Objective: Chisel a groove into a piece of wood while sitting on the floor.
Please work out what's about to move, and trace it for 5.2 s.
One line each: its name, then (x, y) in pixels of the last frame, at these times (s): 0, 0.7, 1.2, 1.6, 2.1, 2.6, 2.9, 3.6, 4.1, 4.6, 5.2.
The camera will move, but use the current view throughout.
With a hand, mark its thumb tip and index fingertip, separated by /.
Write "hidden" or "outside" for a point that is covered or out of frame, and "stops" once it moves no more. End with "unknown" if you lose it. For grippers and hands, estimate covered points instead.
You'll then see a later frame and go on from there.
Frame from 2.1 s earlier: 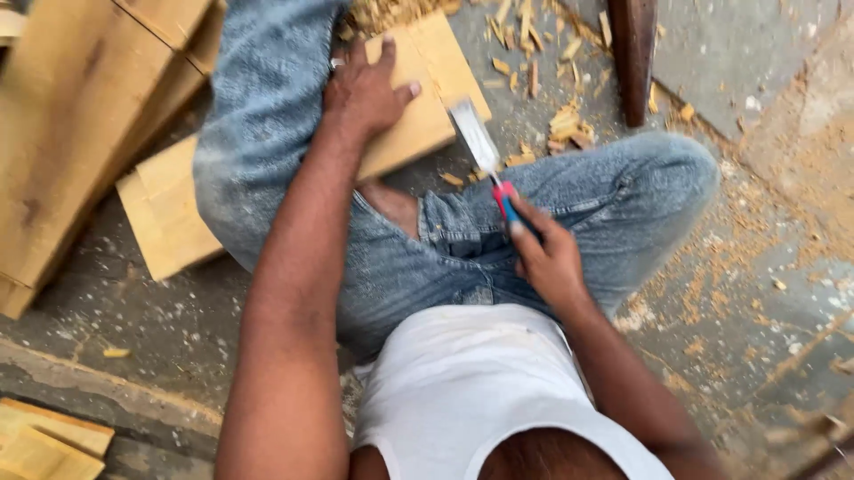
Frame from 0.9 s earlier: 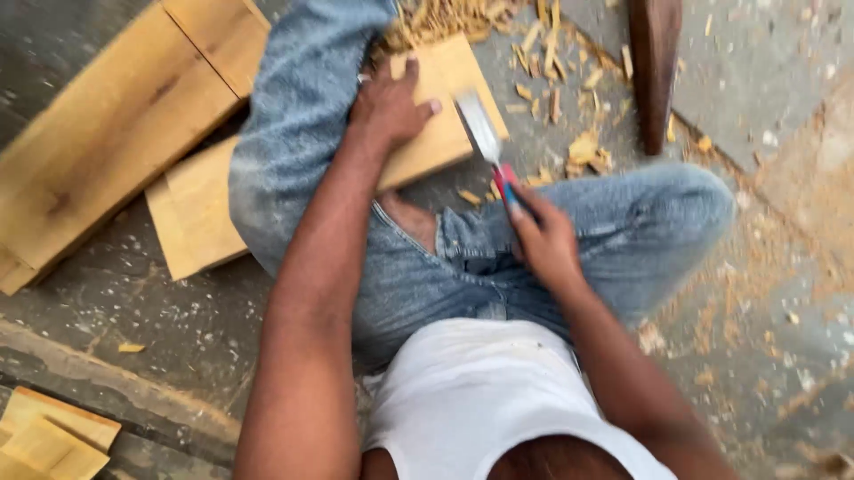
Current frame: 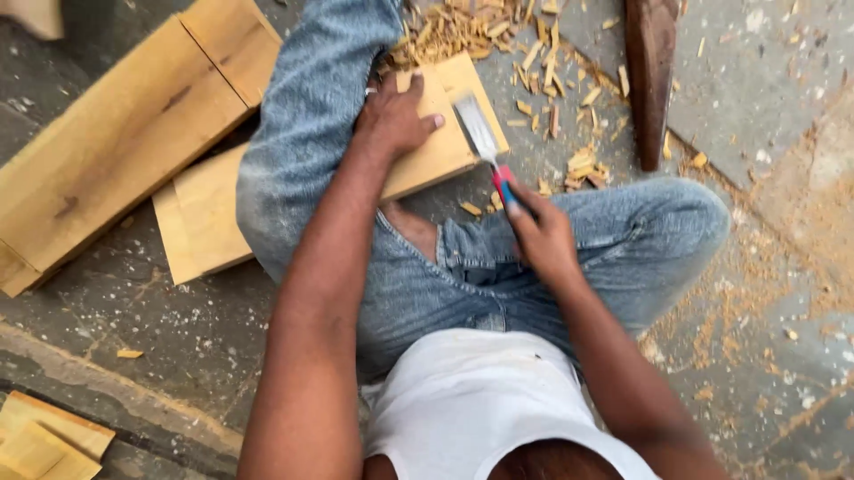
chisel with red and blue handle: (496, 169) (486, 148) (488, 148) (540, 80) (536, 53) (583, 37) (588, 81) (584, 135) (582, 140) hidden hidden
light wooden plank with tenon ends: (422, 157) (422, 157) (422, 157) (419, 148) (370, 125) (417, 71) (445, 96) (277, 328) stops
left hand: (441, 119)/(414, 70) (439, 116)/(410, 65) (439, 111)/(409, 59) (441, 108)/(402, 42) (376, 91)/(372, 18) (408, 78)/(402, 35) (442, 138)/(450, 69) (646, 189)/(614, 146) (623, 165)/(619, 141) (597, 182)/(615, 121) (597, 189)/(620, 123)
right hand: (511, 207)/(509, 181) (500, 186)/(501, 155) (493, 193)/(502, 151) (500, 139)/(523, 125) (493, 142)/(517, 98) (522, 102)/(553, 78) (558, 146)/(600, 86) (701, 193)/(678, 172) (604, 158)/(603, 136) (549, 131)/(563, 112) (504, 129)/(516, 101)

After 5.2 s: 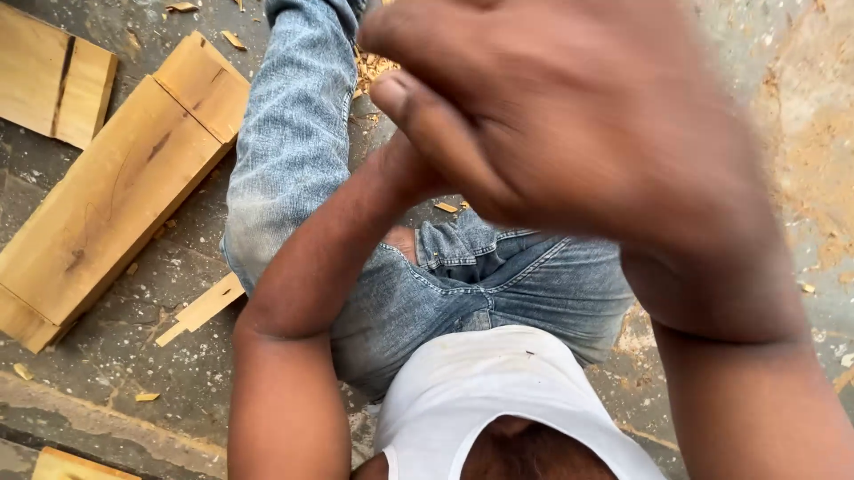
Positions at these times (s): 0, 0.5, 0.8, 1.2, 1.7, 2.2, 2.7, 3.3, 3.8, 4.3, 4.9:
chisel with red and blue handle: hidden hidden hidden (459, 101) (466, 106) (451, 114) (477, 105) (386, 53) (396, 68) stops
light wooden plank with tenon ends: (219, 296) (219, 296) (219, 296) (219, 296) (219, 296) (382, 174) (385, 183) stops
dark wooden club mallet: (584, 39) (584, 39) (584, 39) (584, 39) (584, 39) (584, 39) (584, 39) (539, 35) (546, 41) stops
left hand: (533, 151)/(532, 84) (524, 147)/(520, 80) (522, 144)/(522, 82) (506, 87)/(485, 74) (181, 244)/(171, 202) (249, 239)/(236, 229) (207, 186)/(212, 186) (440, 66)/(410, 49) (446, 74)/(415, 68) (439, 66)/(411, 63) (434, 59)/(411, 69)
right hand: (374, 92)/(387, 69) (387, 81)/(401, 70) (392, 89)/(392, 77) (424, 120)/(432, 52) (446, 113)/(442, 94) (433, 129)/(429, 123) (451, 121)/(445, 112) (521, 102)/(561, 55) (551, 95)/(586, 67) (544, 90)/(574, 76) (513, 118)/outside

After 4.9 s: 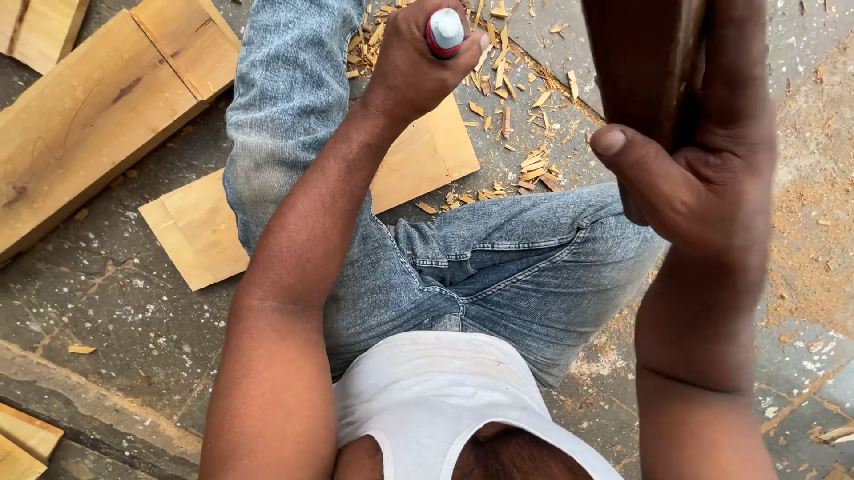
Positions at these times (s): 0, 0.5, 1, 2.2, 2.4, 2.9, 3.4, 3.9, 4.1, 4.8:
chisel with red and blue handle: (444, 33) (443, 49) (431, 52) (437, 41) (435, 42) (437, 43) (440, 48) (442, 54) (443, 58) (438, 61)
dark wooden club mallet: (643, 60) (690, 70) (798, 80) (584, 89) (582, 91) (584, 92) (585, 92) (507, 56) (656, 70) outside
left hand: (485, 39)/(459, 44) (480, 53)/(455, 56) (471, 56)/(447, 58) (485, 49)/(458, 53) (482, 48)/(453, 55) (483, 49)/(454, 57) (486, 51)/(458, 57) (484, 60)/(469, 54) (485, 61)/(456, 67) (477, 63)/(461, 57)
right hand: (571, 127)/outside (533, 122)/(556, 25) (506, 130)/(517, 7) (557, 185)/(616, 88) (560, 184)/(618, 89) (559, 183)/(625, 90) (565, 177)/(634, 79) (518, 130)/(531, 62) (522, 129)/(534, 51) (516, 141)/(554, 40)

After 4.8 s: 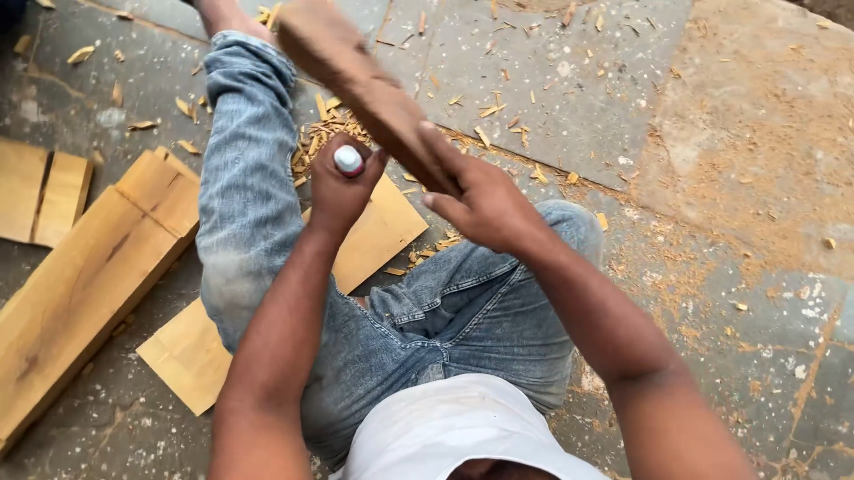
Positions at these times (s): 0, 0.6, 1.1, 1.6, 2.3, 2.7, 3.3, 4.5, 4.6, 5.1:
chisel with red and blue handle: (348, 161) (311, 143) (349, 173) (357, 181) (358, 176) (353, 178) (331, 167) (355, 192) (356, 194) (357, 184)
dark wooden club mallet: (363, 91) (456, 145) (451, 160) (456, 162) (469, 148) (482, 145) (431, 162) (328, 175) (346, 169) (344, 142)
left hand: (380, 151)/(365, 152) (354, 131)/(332, 141) (383, 165)/(362, 172) (391, 176)/(369, 179) (388, 167)/(367, 179) (386, 171)/(368, 180) (366, 152)/(346, 168) (387, 181)/(376, 178) (382, 185)/(372, 181) (387, 178)/(375, 173)
right hand: (425, 202)/(418, 121) (464, 189)/(468, 184) (455, 188)/(457, 182) (459, 188)/(463, 183) (439, 206)/(435, 130) (412, 223)/(390, 157) (460, 246)/(463, 168) (418, 249)/(378, 183) (428, 248)/(384, 181) (432, 251)/(417, 179)

